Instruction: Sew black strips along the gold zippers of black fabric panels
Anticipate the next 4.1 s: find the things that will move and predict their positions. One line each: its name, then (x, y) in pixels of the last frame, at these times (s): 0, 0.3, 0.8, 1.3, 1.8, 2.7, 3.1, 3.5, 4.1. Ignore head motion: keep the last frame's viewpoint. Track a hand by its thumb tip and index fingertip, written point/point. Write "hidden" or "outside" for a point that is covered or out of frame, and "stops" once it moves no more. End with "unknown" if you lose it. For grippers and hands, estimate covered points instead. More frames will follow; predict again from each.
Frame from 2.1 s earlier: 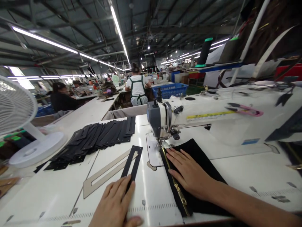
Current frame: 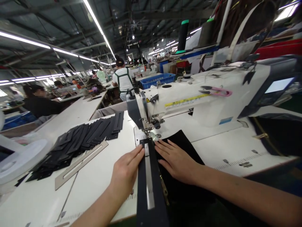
black fabric panel with gold zipper: (179, 169) (180, 167) (179, 159) (180, 159) (178, 162) (173, 150) (173, 149) (176, 153) (177, 153)
black slotted strip: (151, 182) (159, 174) (156, 163) (157, 158) (159, 168) (157, 156) (157, 155) (158, 159) (159, 160)
left hand: (137, 161)/(145, 152) (149, 157)/(155, 152) (149, 158)/(154, 149) unknown
right hand: (161, 161)/(153, 148) (163, 160)/(152, 147) (158, 159)/(152, 144) (161, 156)/(157, 140) (163, 163)/(151, 146) (160, 151)/(149, 139) stops

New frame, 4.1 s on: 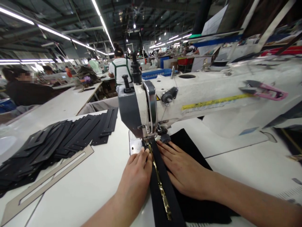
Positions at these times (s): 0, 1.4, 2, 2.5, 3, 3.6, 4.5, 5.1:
black fabric panel with gold zipper: (188, 177) (186, 172) (187, 168) (183, 156) (176, 149) (174, 146) stops
black slotted strip: (161, 183) (157, 177) (158, 173) (156, 163) (152, 154) (150, 152) (153, 153) (151, 153)
left hand: (148, 164)/(154, 155) (142, 169)/(151, 161) (147, 170)/(154, 165) (148, 160)/(153, 156) (144, 154)/(150, 151) (140, 163)/(150, 154) (147, 161)/(154, 158) (145, 169)/(154, 166)
right hand: (164, 169)/(150, 151) (167, 213)/(155, 198) (172, 213)/(154, 199) (165, 182)/(151, 176) (157, 169)/(153, 171) (158, 154)/(154, 158) (157, 144)/(157, 146) (161, 168)/(151, 167)

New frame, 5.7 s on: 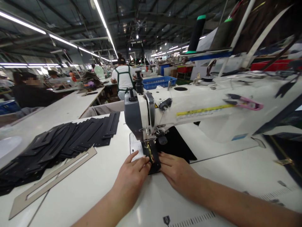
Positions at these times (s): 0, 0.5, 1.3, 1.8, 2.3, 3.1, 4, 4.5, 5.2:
black fabric panel with gold zipper: (172, 147) (171, 141) (169, 139) (168, 139) (166, 138) (166, 137) (182, 154) (169, 164) (176, 168)
black slotted strip: (151, 153) (151, 148) (150, 146) (149, 146) (148, 146) (149, 144) (146, 153) (171, 156) (172, 145)
left hand: (147, 167)/(153, 167) (147, 157)/(151, 156) (145, 156)/(149, 154) (145, 153)/(147, 155) (145, 152)/(147, 153) (144, 152)/(145, 154) (135, 153)/(139, 155) (180, 188)/(189, 185) (145, 152)/(148, 153)
right hand: (159, 167)/(150, 169) (156, 156)/(151, 160) (157, 149)/(154, 154) (159, 147)/(154, 150) (159, 147)/(154, 151) (169, 145)/(167, 144) unknown

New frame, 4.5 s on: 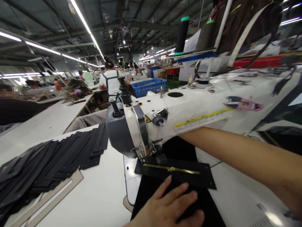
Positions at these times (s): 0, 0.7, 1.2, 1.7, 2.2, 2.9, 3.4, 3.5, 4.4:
black fabric panel with gold zipper: (172, 183) (182, 190) (181, 190) (182, 189) (182, 186) (180, 182) (177, 183) (176, 182) outside
black slotted strip: (174, 172) (173, 160) (173, 157) (173, 155) (173, 155) (172, 152) (171, 151) (170, 150) (173, 186)
left hand: (190, 217)/(200, 211) (142, 173)/(146, 171) (144, 173)/(147, 173) (143, 176)/(147, 172) (145, 176)/(149, 172) (146, 170)/(147, 171) (144, 167)/(145, 169) (143, 167)/(144, 169) (140, 204)/(150, 198)

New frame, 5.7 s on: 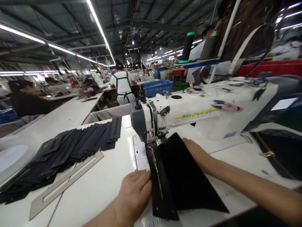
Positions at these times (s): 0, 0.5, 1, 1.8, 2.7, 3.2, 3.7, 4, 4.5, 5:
black fabric panel with gold zipper: (184, 177) (179, 176) (181, 177) (183, 175) (184, 174) (183, 171) (178, 168) (175, 161) (172, 156) (172, 155)
black slotted strip: (158, 177) (157, 179) (159, 178) (161, 178) (163, 179) (161, 176) (163, 173) (160, 167) (158, 162) (157, 161)
left hand: (151, 183)/(156, 185) (148, 164)/(153, 163) (149, 163)/(153, 164) (150, 157)/(154, 155) (150, 158)/(153, 156) (149, 164)/(154, 160) (151, 164)/(155, 162) (150, 159)/(154, 157) (151, 162)/(155, 159) (150, 162)/(155, 160)
right hand: (168, 151)/(167, 148) (176, 139)/(171, 136) (171, 139)/(174, 142) (159, 157)/(153, 150) (159, 156)/(153, 151) (160, 163)/(159, 163) (161, 165)/(154, 154) (160, 159)/(153, 150) (159, 154)/(157, 156) (158, 155)/(153, 150)

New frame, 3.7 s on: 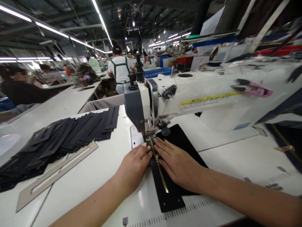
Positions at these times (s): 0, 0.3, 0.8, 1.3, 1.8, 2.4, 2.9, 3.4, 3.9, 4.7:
black fabric panel with gold zipper: (179, 163) (176, 155) (173, 149) (173, 148) (170, 143) (170, 144) (169, 145) (172, 139) (175, 144) (171, 136)
black slotted strip: (161, 168) (159, 161) (157, 155) (156, 154) (153, 149) (153, 151) (153, 151) (151, 142) (151, 144) (151, 140)
left hand: (148, 158)/(153, 155) (148, 152)/(152, 149) (148, 156)/(154, 153) (148, 156)/(153, 153) (148, 150)/(152, 148) (149, 151)/(152, 148) (146, 157)/(153, 152) (150, 152)/(147, 155) (150, 164)/(156, 163) (149, 148)/(153, 148)
right hand: (160, 159)/(153, 147) (158, 153)/(151, 142) (158, 146)/(155, 149) (157, 147)/(151, 141) (154, 140)/(151, 140) (151, 140)/(154, 141) (153, 149)/(153, 142) (154, 145)/(156, 150) (162, 165)/(153, 158) (156, 148)/(149, 146)

